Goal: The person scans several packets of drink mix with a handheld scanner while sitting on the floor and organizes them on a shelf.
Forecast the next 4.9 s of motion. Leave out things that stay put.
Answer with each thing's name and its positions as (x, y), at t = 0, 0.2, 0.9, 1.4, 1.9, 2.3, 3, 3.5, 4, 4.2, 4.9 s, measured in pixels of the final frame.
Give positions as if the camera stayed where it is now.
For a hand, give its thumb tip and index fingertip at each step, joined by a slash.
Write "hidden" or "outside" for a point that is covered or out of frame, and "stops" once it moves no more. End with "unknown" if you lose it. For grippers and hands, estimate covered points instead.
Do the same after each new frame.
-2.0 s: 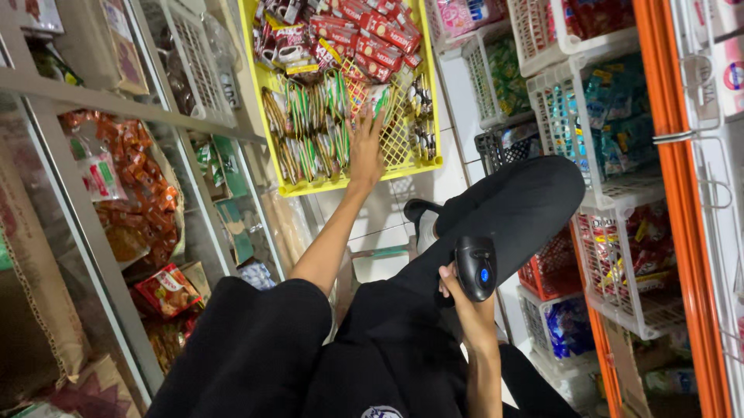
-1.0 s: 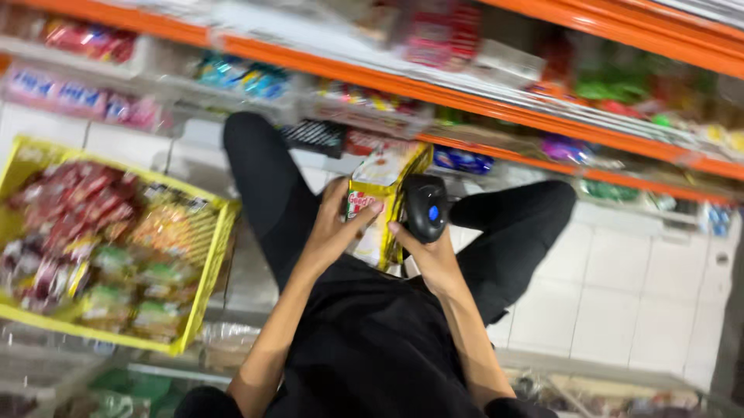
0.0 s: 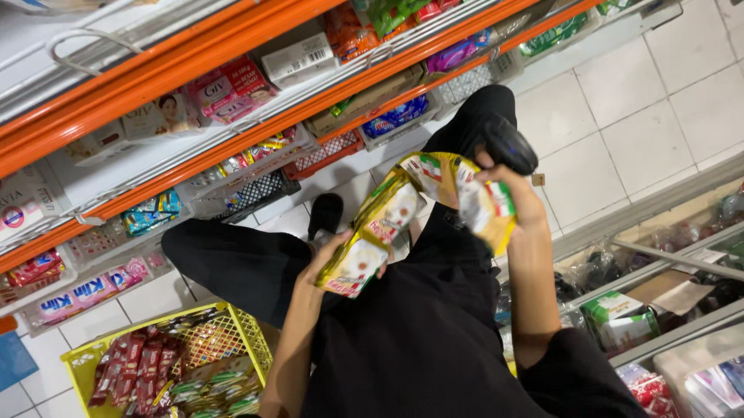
black handheld barcode scanner: (507, 145) (500, 132) (503, 134) (474, 106) (417, 199) (362, 244) (392, 274) (392, 248) (404, 254) (406, 256) (384, 204)
strip of yellow drink mix sachets: (407, 209) (418, 214) (420, 179) (428, 212) (428, 285) (394, 286) (266, 178) (294, 182) (300, 187) (265, 174) (300, 222)
left hand: (348, 230)/(385, 243) (353, 294)/(391, 263) (370, 202)/(376, 190) (339, 295)/(376, 248) (313, 286)/(361, 257) (364, 251)/(377, 249) (274, 218)/(302, 185) (287, 217)/(312, 190) (289, 208)/(311, 182) (269, 207)/(295, 185) (304, 229)/(302, 202)
right hand: (481, 178)/(484, 162) (488, 156)/(489, 150) (482, 164)/(485, 158) (467, 150)/(465, 140) (419, 280)/(406, 262) (389, 286)/(370, 237) (356, 296)/(368, 279) (421, 263)/(395, 226) (437, 262)/(405, 224) (423, 269)/(408, 225) (376, 229)/(385, 211)

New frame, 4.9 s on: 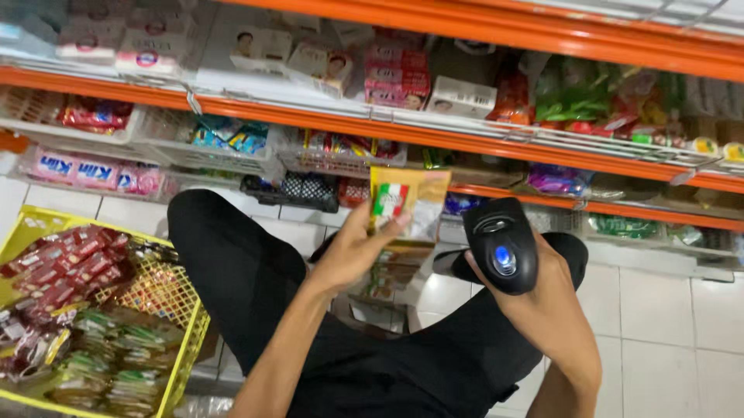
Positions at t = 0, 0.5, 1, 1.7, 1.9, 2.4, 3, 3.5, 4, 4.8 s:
black handheld barcode scanner: (501, 246) (464, 278) (429, 256) (435, 286) (426, 284) (453, 234) (417, 261) (445, 249) (414, 273) (457, 233)
strip of yellow drink mix sachets: (407, 215) (423, 179) (403, 199) (389, 202) (389, 215) (393, 230) (385, 221) (393, 229) (387, 236) (402, 243)
left hand: (407, 223)/(412, 201) (420, 203)/(425, 188) (393, 213)/(392, 183) (390, 205)/(395, 190) (393, 216)/(398, 204) (388, 258)/(396, 238) (384, 215)/(385, 219) (394, 262)/(403, 242) (391, 232)/(392, 225) (405, 241)/(407, 236)
right hand: (480, 262)/(493, 253) (496, 306)/(489, 280) (427, 283)/(416, 241) (457, 303)/(454, 276) (445, 302)/(444, 282) (422, 253)/(416, 239) (437, 282)/(431, 268) (428, 270)/(425, 250) (422, 285)/(422, 275) (437, 244)/(428, 237)

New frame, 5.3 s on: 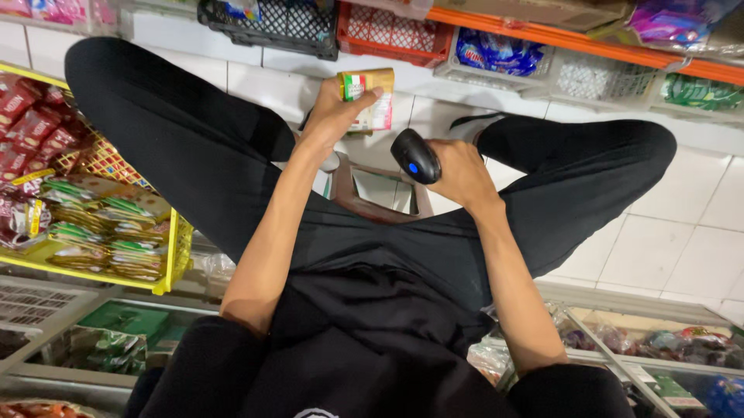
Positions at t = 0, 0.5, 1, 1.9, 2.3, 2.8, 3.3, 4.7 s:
black handheld barcode scanner: (416, 157) (415, 132) (449, 103) (470, 90) (487, 76) (413, 158) (412, 158) (408, 163)
strip of yellow drink mix sachets: (367, 100) (368, 96) (385, 125) (391, 119) (405, 107) (374, 111) (367, 99) (368, 94)
left hand: (379, 93)/(379, 86) (370, 116)/(376, 95) (391, 149)/(391, 101) (395, 152)/(404, 119) (392, 155)/(401, 119) (374, 131)/(378, 99) (371, 120)/(368, 80) (376, 84)/(368, 69)
right hand: (413, 170)/(425, 160) (396, 154)/(406, 137) (420, 106)/(419, 99) (436, 99)/(455, 91) (450, 96)/(466, 86) (412, 179)/(419, 165) (417, 173)/(424, 159) (413, 174)/(416, 155)

